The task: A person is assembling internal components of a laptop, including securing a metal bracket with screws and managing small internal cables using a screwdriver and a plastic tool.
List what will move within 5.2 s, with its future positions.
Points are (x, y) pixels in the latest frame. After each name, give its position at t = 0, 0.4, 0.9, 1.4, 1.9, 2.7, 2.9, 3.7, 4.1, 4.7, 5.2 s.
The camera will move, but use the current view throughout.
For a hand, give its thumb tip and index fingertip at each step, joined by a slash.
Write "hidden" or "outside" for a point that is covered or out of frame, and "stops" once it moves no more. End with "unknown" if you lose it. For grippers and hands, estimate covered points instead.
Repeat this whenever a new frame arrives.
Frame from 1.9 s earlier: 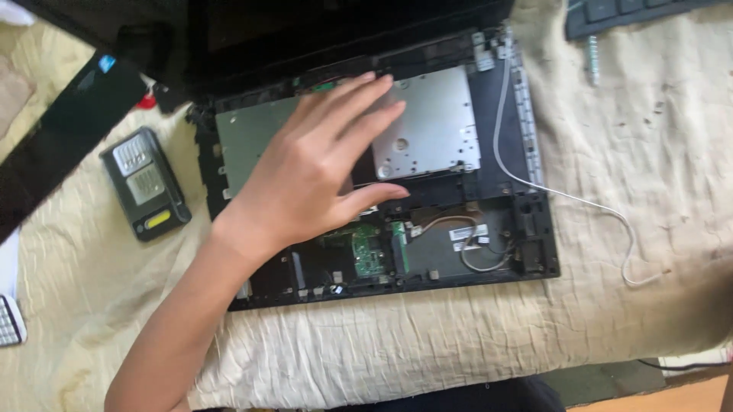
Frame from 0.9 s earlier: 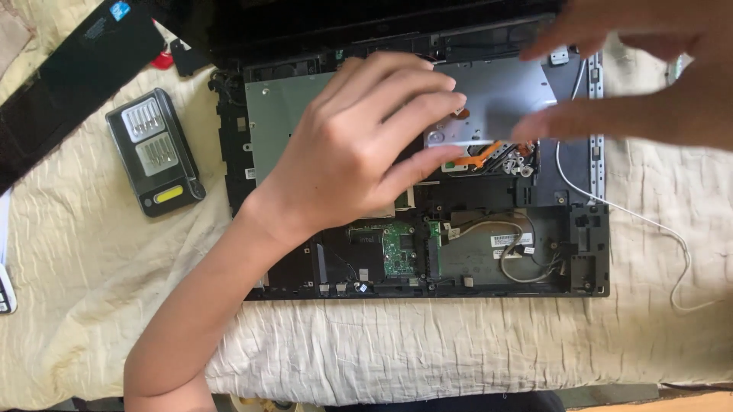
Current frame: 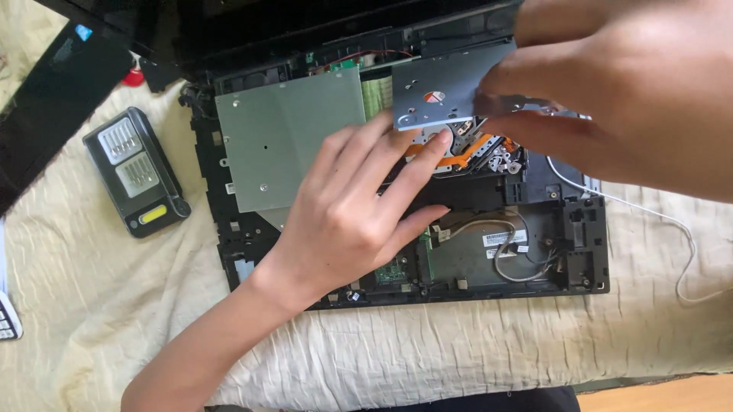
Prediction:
silver perforated metal cover plate: (470, 87) (468, 87) (467, 87) (467, 86) (466, 87) (467, 86) (467, 86) (467, 87) (466, 87) (465, 91) (460, 99)
left hand: (450, 200)/(439, 140) (435, 172)/(442, 142) (430, 170)/(444, 148) (418, 165)/(445, 154) (438, 178)/(433, 132) (440, 176)/(423, 120) (436, 174)/(448, 125) (437, 172)/(426, 141) (436, 171)/(427, 138) (428, 157)/(428, 161) (427, 174)/(427, 156)
right hand: (493, 113)/(496, 105) (487, 114)/(493, 103) (486, 117)/(495, 108) (488, 119)/(492, 110) (489, 122)/(487, 111) (491, 118)/(490, 106) (496, 123)/(487, 105) (497, 124)/(486, 109) (498, 120)/(483, 101) (496, 139)/(473, 105) (496, 154)/(456, 106)

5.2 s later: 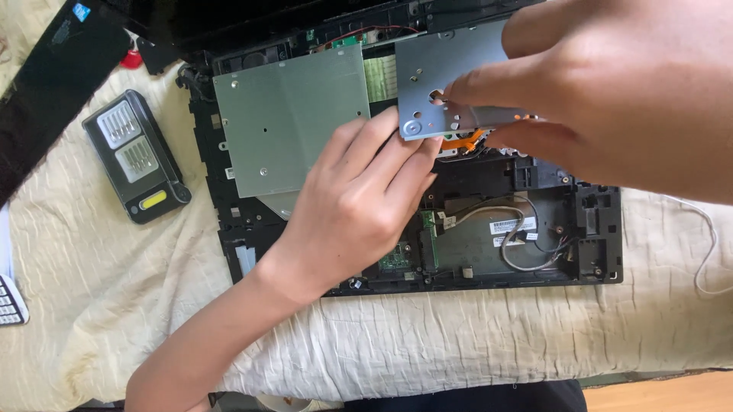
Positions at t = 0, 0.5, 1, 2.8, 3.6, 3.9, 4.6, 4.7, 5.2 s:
left hand: (429, 161)/(429, 141) (438, 188)/(433, 140) (430, 186)/(429, 145) (428, 159)/(439, 94) (427, 160)/(431, 82) (428, 157)/(433, 79) (429, 153)/(436, 95) (431, 156)/(437, 95) (430, 154)/(420, 74)
right hand: (503, 140)/(461, 89) (499, 130)/(475, 95) (501, 139)/(470, 91) (507, 106)/(489, 31) (481, 152)/(500, 81) (479, 136)/(501, 74) (484, 138)/(513, 92) (485, 138)/(514, 95) (485, 139)/(499, 98)

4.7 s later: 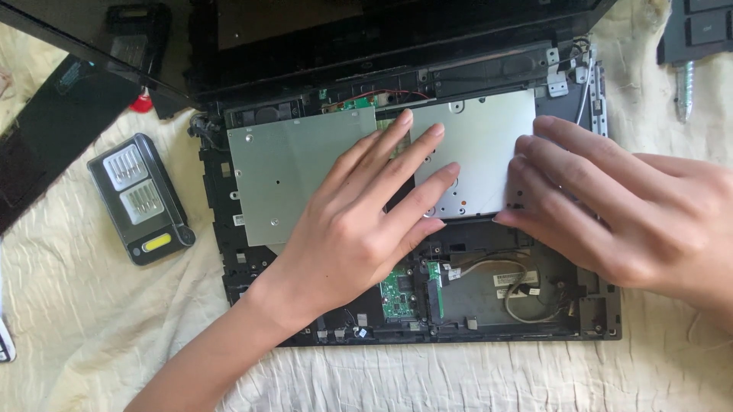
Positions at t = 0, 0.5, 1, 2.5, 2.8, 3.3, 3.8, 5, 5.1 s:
left hand: (444, 219)/(453, 168) (442, 215)/(437, 148) (440, 211)/(439, 152) (438, 211)/(438, 163) (439, 211)/(441, 163) (438, 205)/(441, 163) (439, 206)/(442, 165) (434, 210)/(455, 157) (430, 211)/(462, 170)
right hand: (497, 209)/(525, 172) (497, 207)/(511, 174) (512, 221)/(519, 153) (495, 209)/(503, 171) (494, 203)/(502, 170) (511, 208)/(503, 168) (512, 207)/(503, 171) (499, 223)/(504, 171) (493, 228)/(500, 169)

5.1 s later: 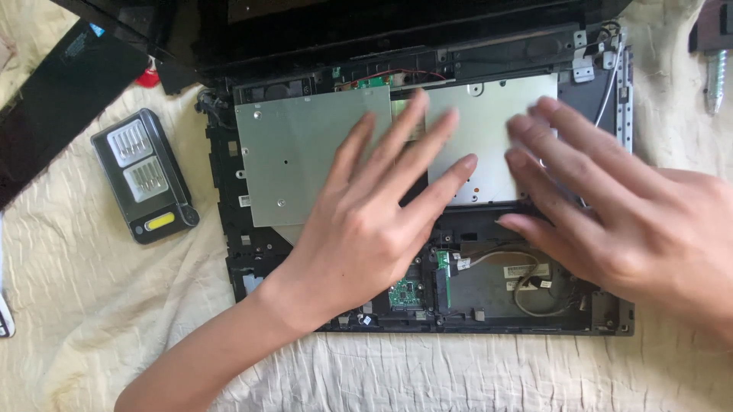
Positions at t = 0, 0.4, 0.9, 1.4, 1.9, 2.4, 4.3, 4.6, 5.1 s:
silver perforated metal cover plate: (493, 140) (493, 140) (489, 144) (486, 133) (494, 122) (506, 119) (478, 150) stops
grey optical drive with extended tray: (395, 151) (395, 151) (390, 156) (381, 148) (388, 146) (396, 144) (380, 158) stops
left hand: (439, 196)/(474, 153) (446, 230)/(456, 138) (435, 208)/(437, 173) (432, 214)/(426, 162) (426, 208)/(424, 172) (429, 198)/(405, 186) (472, 269)/(507, 164) (483, 272)/(538, 177) (480, 268)/(539, 184)
right hand: (503, 215)/(515, 154) (494, 246)/(491, 168) (511, 252)/(512, 167) (548, 185)/(542, 127) (604, 140)/(546, 125) (603, 139)/(549, 124) outside outside outside

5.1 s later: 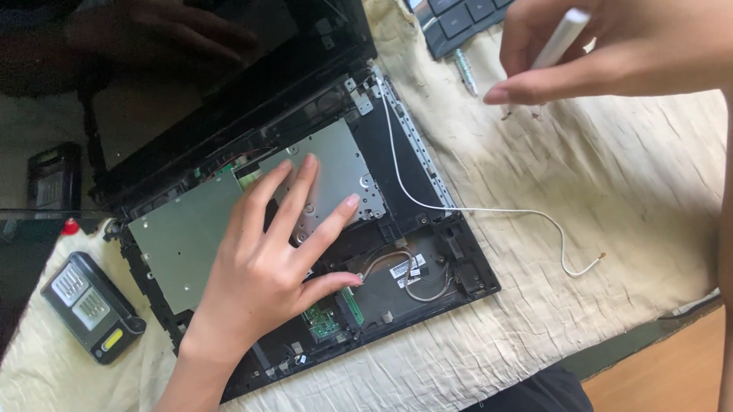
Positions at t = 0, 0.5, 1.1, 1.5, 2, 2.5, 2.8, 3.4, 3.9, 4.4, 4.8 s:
white pen-style screwdriver: (552, 51) (366, 105) (323, 112) (321, 117) (320, 120) (322, 121) (320, 119) (319, 120) (319, 113) (313, 115) (306, 114)
tiny screw: hidden (309, 145) (286, 151) (286, 153) (281, 156) (285, 160) (284, 159) (285, 158) (282, 156) stops
left hand: (368, 278)/(357, 200) (364, 286)/(338, 206) (361, 284)/(324, 212) (359, 281)/(323, 211) (325, 276)/(283, 203) (331, 261)/(288, 198) (330, 256)/(289, 199) (327, 256)/(291, 199) (332, 251)/(292, 199) (320, 246)/(287, 203) (314, 240)/(288, 202)
right hand: (487, 103)/(520, 101) (328, 130)/(342, 115) (292, 129)/(303, 119) (292, 133)/(301, 125) (291, 137)/(299, 128) (288, 133)/(307, 129) (288, 134)/(307, 126) (283, 134)/(304, 126) (281, 122)/(308, 122) (274, 119)/(306, 128) (264, 115)/(310, 137)

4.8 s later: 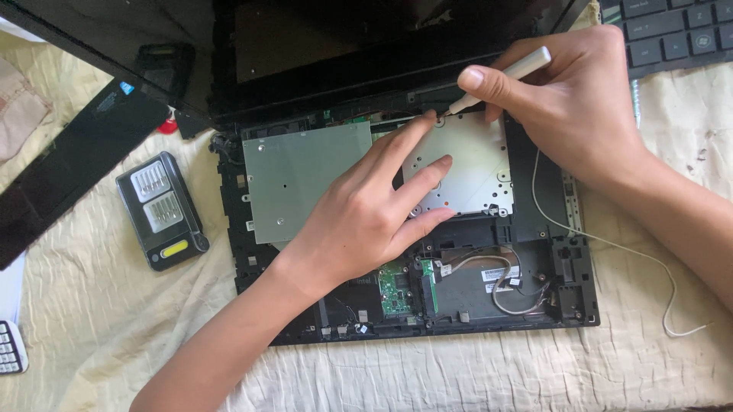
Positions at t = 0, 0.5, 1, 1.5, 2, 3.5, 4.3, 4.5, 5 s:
white pen-style screwdriver: (498, 84) (498, 84) (513, 92) (503, 143) (545, 175) (530, 198) (521, 185) (646, 112) (508, 24)
tiny screw: (441, 119) (444, 121) (447, 140) (418, 189) (432, 173) hidden (411, 220) (492, 169) (450, 93)
left hand: (453, 209)/(443, 164) (456, 211)/(446, 162) (437, 192)/(437, 169) (442, 202)/(429, 183) (424, 187)/(433, 157) (420, 234)/(446, 201) (447, 249)/(443, 173) (449, 220)/(437, 132) (464, 216)/(442, 164)
right hand: (455, 70)/(485, 108) (456, 68)/(488, 114) (492, 77)/(489, 112) (503, 138)/(471, 148) (494, 238)/(491, 153) (522, 240)/(468, 191) (515, 203)/(476, 178) (633, 139)/(586, 103) (464, 25)/(490, 31)

